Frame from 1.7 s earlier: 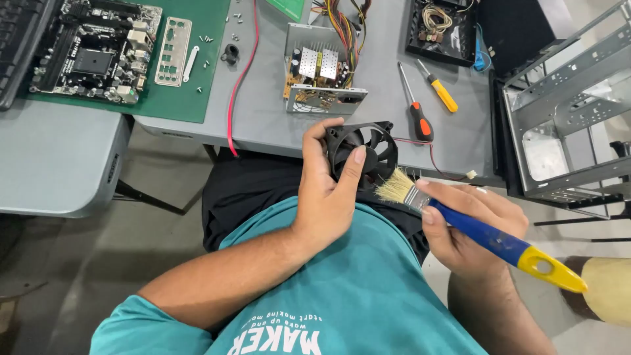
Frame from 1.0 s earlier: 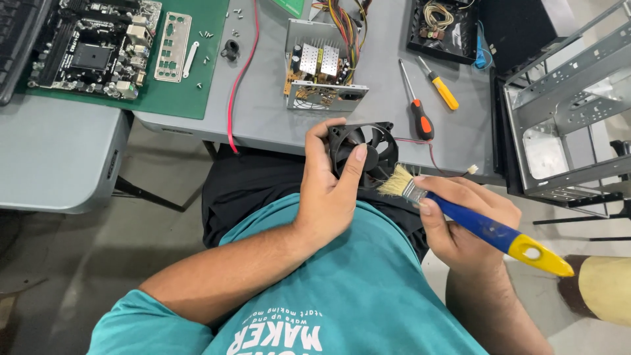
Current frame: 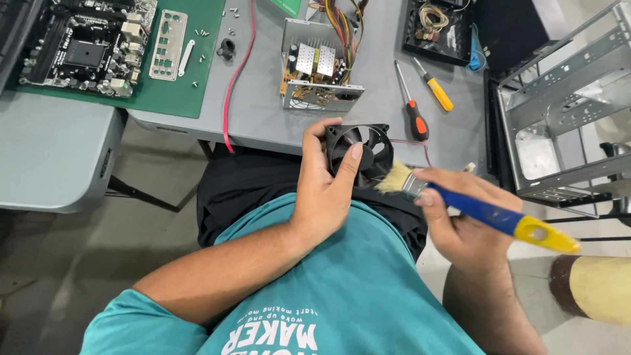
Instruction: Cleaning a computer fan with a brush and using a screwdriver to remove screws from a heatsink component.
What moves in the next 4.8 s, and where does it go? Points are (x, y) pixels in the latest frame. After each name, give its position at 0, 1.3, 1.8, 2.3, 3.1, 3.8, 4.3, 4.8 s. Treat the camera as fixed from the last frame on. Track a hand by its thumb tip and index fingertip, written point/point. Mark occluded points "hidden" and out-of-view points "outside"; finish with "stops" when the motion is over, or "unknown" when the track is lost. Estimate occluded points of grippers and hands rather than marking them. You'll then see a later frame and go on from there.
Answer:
black computer fan: (360, 155) (362, 162) (359, 162) (363, 166) (360, 167) (365, 169) (363, 167) (359, 158)
blue and yellow paintbrush: (475, 208) (443, 223) (437, 222) (452, 208) (450, 201) (461, 209) (447, 221) (520, 220)
left hand: (355, 147)/(341, 123) (360, 149)/(346, 128) (355, 146)/(343, 133) (361, 150)/(347, 136) (358, 150)/(345, 138) (362, 152)/(346, 138) (362, 153)/(346, 137) (354, 146)/(341, 128)
right hand: (425, 186)/(420, 174) (400, 207)/(395, 199) (392, 207)/(387, 202) (409, 195)/(402, 186) (407, 197)/(401, 191) (419, 198)/(411, 187) (403, 212)/(391, 207) (482, 205)/(464, 190)

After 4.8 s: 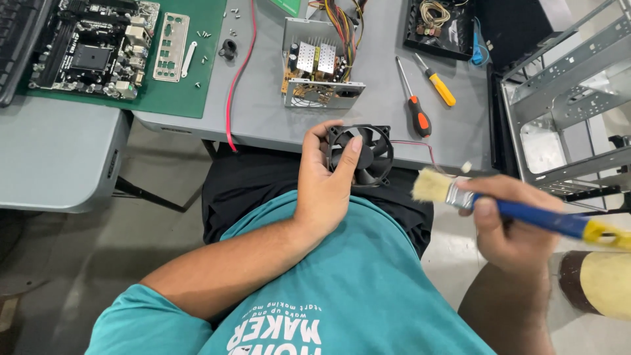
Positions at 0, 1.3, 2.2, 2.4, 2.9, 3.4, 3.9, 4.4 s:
black computer fan: (360, 155) (354, 149) (354, 153) (354, 153) (350, 146) (353, 150) (354, 152) (355, 155)
blue and yellow paintbrush: (523, 213) (434, 248) (437, 238) (426, 243) (445, 242) (437, 236) (455, 220) (447, 218)
left hand: (355, 143)/(342, 125) (353, 138)/(331, 121) (352, 141)/(333, 129) (351, 139)/(332, 127) (342, 130)/(326, 124) (349, 136)/(330, 126) (348, 138)/(330, 128) (350, 141)/(333, 131)
right hand: (483, 199)/(465, 185) (401, 221)/(400, 213) (399, 217)/(388, 211) (392, 221)/(379, 218) (412, 220)/(405, 209) (410, 205)/(398, 194) (418, 195)/(405, 188) (408, 189)/(395, 185)

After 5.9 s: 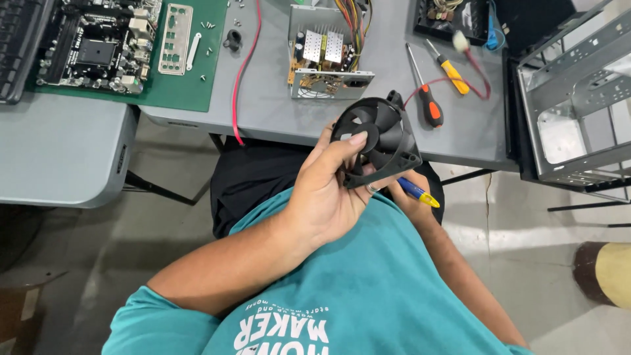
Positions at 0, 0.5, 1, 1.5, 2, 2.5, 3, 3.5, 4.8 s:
black computer fan: (377, 139) (378, 139) (378, 131) (375, 131) (378, 136) (383, 141) (377, 132) (377, 138) (390, 146)
blue and yellow paintbrush: (408, 187) (408, 186) (493, 179) (509, 223) (506, 211) (499, 205) (524, 215) (479, 202) (516, 185)
left hand: (359, 137)/(355, 121) (362, 139)/(369, 118) (363, 133)/(351, 126) (361, 132)/(351, 124) (365, 136)/(354, 133) (373, 141)/(360, 140) (369, 132)/(361, 128) (370, 141)/(360, 140) (381, 149)/(369, 143)
right hand: (386, 182)/(386, 179) (389, 178)/(394, 187) (486, 173)/(463, 153) (481, 202)/(458, 175) (458, 187)/(443, 175) (450, 187)/(431, 174) (478, 188)/(457, 178) (435, 177)/(420, 172) (463, 157)/(450, 153)

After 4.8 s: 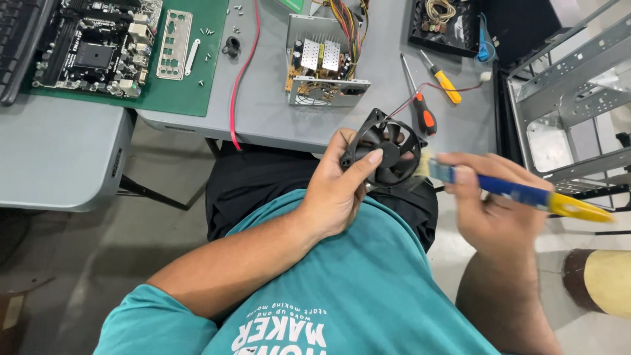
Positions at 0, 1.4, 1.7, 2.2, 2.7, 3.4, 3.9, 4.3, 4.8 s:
black computer fan: (386, 152) (391, 169) (389, 167) (395, 178) (394, 169) (378, 171) (394, 174) (397, 167) (431, 150)
blue and yellow paintbrush: (508, 190) (456, 224) (441, 232) (473, 213) (476, 214) (527, 200) (438, 183) (431, 179) (444, 175)
left hand: (377, 155)/(366, 148) (364, 142)/(384, 164) (362, 140)/(356, 171) (373, 146)/(363, 176) (368, 143)/(359, 175) (351, 135)/(364, 133) (390, 158)/(392, 162) (336, 141)/(344, 154) (294, 116)/(279, 74)
right hand: (457, 163)/(445, 159) (415, 228)/(391, 212) (402, 225)/(388, 212) (430, 189)/(416, 172) (433, 196)/(416, 180) (504, 172)/(482, 159) (417, 188)/(410, 167) (420, 166)/(415, 169) (441, 160)/(428, 164)

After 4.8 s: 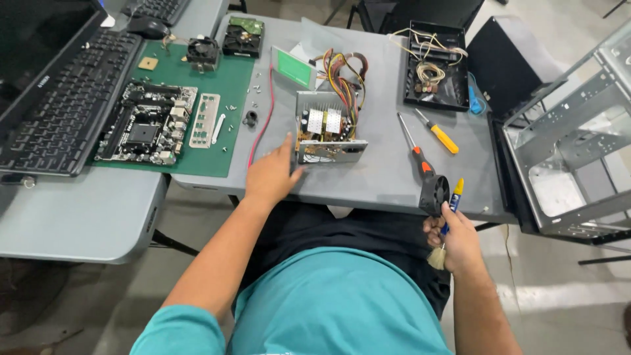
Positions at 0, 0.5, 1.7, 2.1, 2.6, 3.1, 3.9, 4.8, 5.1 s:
black computer fan: (434, 195) (431, 203) (445, 140) (439, 79) (421, 61) (426, 65) stops
blue and yellow paintbrush: (449, 219) (469, 217) outside outside outside outside (460, 86) (471, 45) (494, 18)
open power supply unit with wires: (328, 127) (344, 112) (384, 52) stops
metal cover with green label: (296, 65) (296, 65) (296, 65) (310, 60) (330, 59) (333, 50) stops
heatsink with small black fan: (203, 53) (203, 53) (203, 53) (203, 53) (203, 53) (203, 53) (203, 40) (338, 143) (340, 142)
left hand: (302, 170)/(288, 136) (330, 143)/(326, 123) (364, 78)/(360, 51) (324, 47)/(310, 37) (340, 58)/(331, 46) (310, 65)/(307, 46) (218, 35)/(186, 22) (338, 158)/(332, 112) (339, 158)/(335, 115)
right hand: (444, 204)/(432, 209) (443, 208)/(439, 225) (460, 129)/(449, 141) (455, 72)/(446, 84) (437, 48)/(433, 64) (471, 67)/(454, 85) (492, 158)/(467, 165) (483, 138)/(462, 143) (466, 134)/(466, 126)

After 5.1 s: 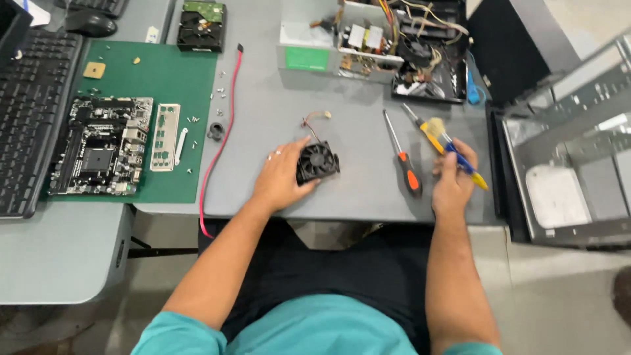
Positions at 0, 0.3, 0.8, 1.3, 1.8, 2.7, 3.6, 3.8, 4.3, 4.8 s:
blue and yellow paintbrush: (455, 153) (416, 256) (382, 221) (363, 292) stops
orange and black screwdriver: (403, 158) (403, 158) (403, 158) (400, 152) (385, 174) (368, 154) (351, 162) (352, 161) (348, 161) (355, 159)
left hand: (315, 185)/(308, 137) (315, 192)/(309, 143) (313, 191)/(311, 145) (316, 192)/(310, 148) (319, 194)/(310, 154) (313, 196)/(300, 152) stops
right hand: (455, 153)/(456, 143) (425, 171)/(421, 164) (420, 192)/(425, 155) (398, 170)/(409, 162) (395, 157)/(407, 161) (372, 134)/(387, 136) (349, 163)/(358, 147) (360, 165)/(352, 149) (367, 168)/(341, 126) (346, 141)/(365, 127)

